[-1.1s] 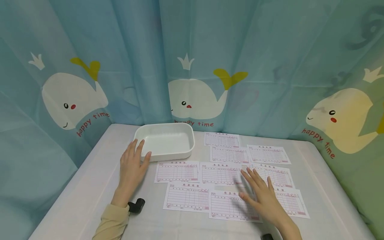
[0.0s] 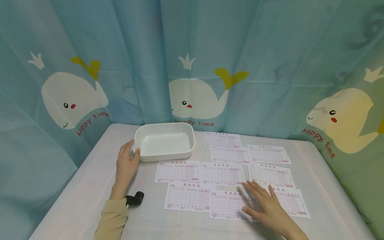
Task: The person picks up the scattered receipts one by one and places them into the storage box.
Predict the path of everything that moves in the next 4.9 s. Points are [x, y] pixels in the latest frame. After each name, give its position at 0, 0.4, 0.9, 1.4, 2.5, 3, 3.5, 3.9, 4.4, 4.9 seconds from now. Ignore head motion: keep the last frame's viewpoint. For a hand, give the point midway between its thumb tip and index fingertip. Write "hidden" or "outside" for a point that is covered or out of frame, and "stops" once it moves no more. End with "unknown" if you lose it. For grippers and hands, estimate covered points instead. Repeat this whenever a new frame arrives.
pink-printed paper receipt: [235, 206] [235, 206] [235, 206] [235, 206] [235, 206] [235, 206] [234, 207] [232, 208] [227, 202] [220, 195]
right hand: [242, 196] [242, 198] [242, 202] [242, 202] [240, 203] [240, 204] [241, 200] [241, 196] [236, 191] [231, 185]

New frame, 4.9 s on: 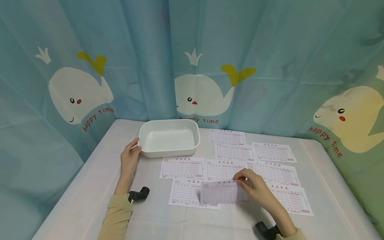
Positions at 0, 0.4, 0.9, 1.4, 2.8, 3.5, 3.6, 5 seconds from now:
pink-printed paper receipt: [225, 192] [219, 183] [210, 175] [201, 165] [177, 139] [171, 132] [171, 133] [171, 142]
right hand: [236, 182] [231, 176] [223, 169] [213, 156] [189, 130] [182, 124] [182, 124] [181, 127]

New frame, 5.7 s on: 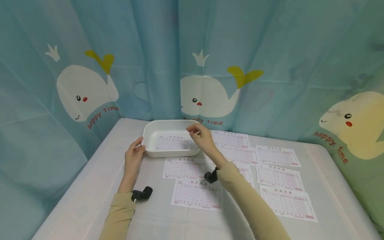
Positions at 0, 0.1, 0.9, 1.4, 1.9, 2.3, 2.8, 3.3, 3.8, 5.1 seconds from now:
right hand: [188, 131] [189, 132] [196, 143] [201, 155] [206, 166] [212, 177] [211, 185] [211, 186] stops

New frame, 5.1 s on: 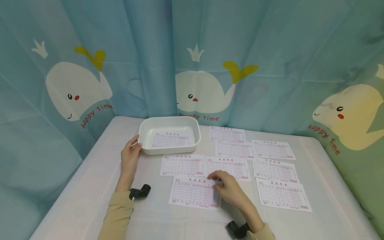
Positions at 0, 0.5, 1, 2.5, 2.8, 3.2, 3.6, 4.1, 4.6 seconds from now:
pink-printed paper receipt: [195, 192] [197, 190] [198, 186] [181, 158] [179, 153] [176, 148] [175, 144] [172, 141] [169, 139]
right hand: [211, 184] [213, 179] [212, 174] [196, 147] [193, 142] [190, 138] [189, 134] [185, 129] [183, 126]

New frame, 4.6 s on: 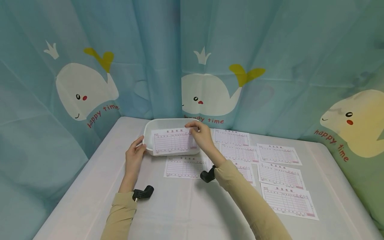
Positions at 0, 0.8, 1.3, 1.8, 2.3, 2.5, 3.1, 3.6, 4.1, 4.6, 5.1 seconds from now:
right hand: [188, 128] [185, 126] [185, 128] [190, 127] [196, 128] [199, 130] [203, 143] [203, 152] [203, 158] [201, 161] [200, 161]

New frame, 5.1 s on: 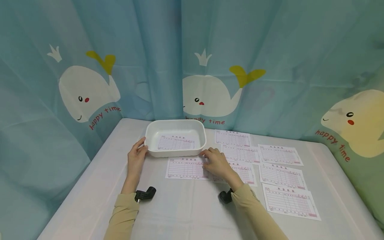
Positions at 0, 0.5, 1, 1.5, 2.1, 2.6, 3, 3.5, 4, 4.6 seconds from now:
pink-printed paper receipt: [188, 168] [188, 169] [188, 168] [187, 170] [190, 170] [193, 168] [194, 166] [194, 162] [191, 158] [188, 148]
right hand: [201, 162] [201, 163] [202, 162] [203, 163] [205, 162] [208, 160] [209, 156] [209, 152] [208, 147] [204, 139]

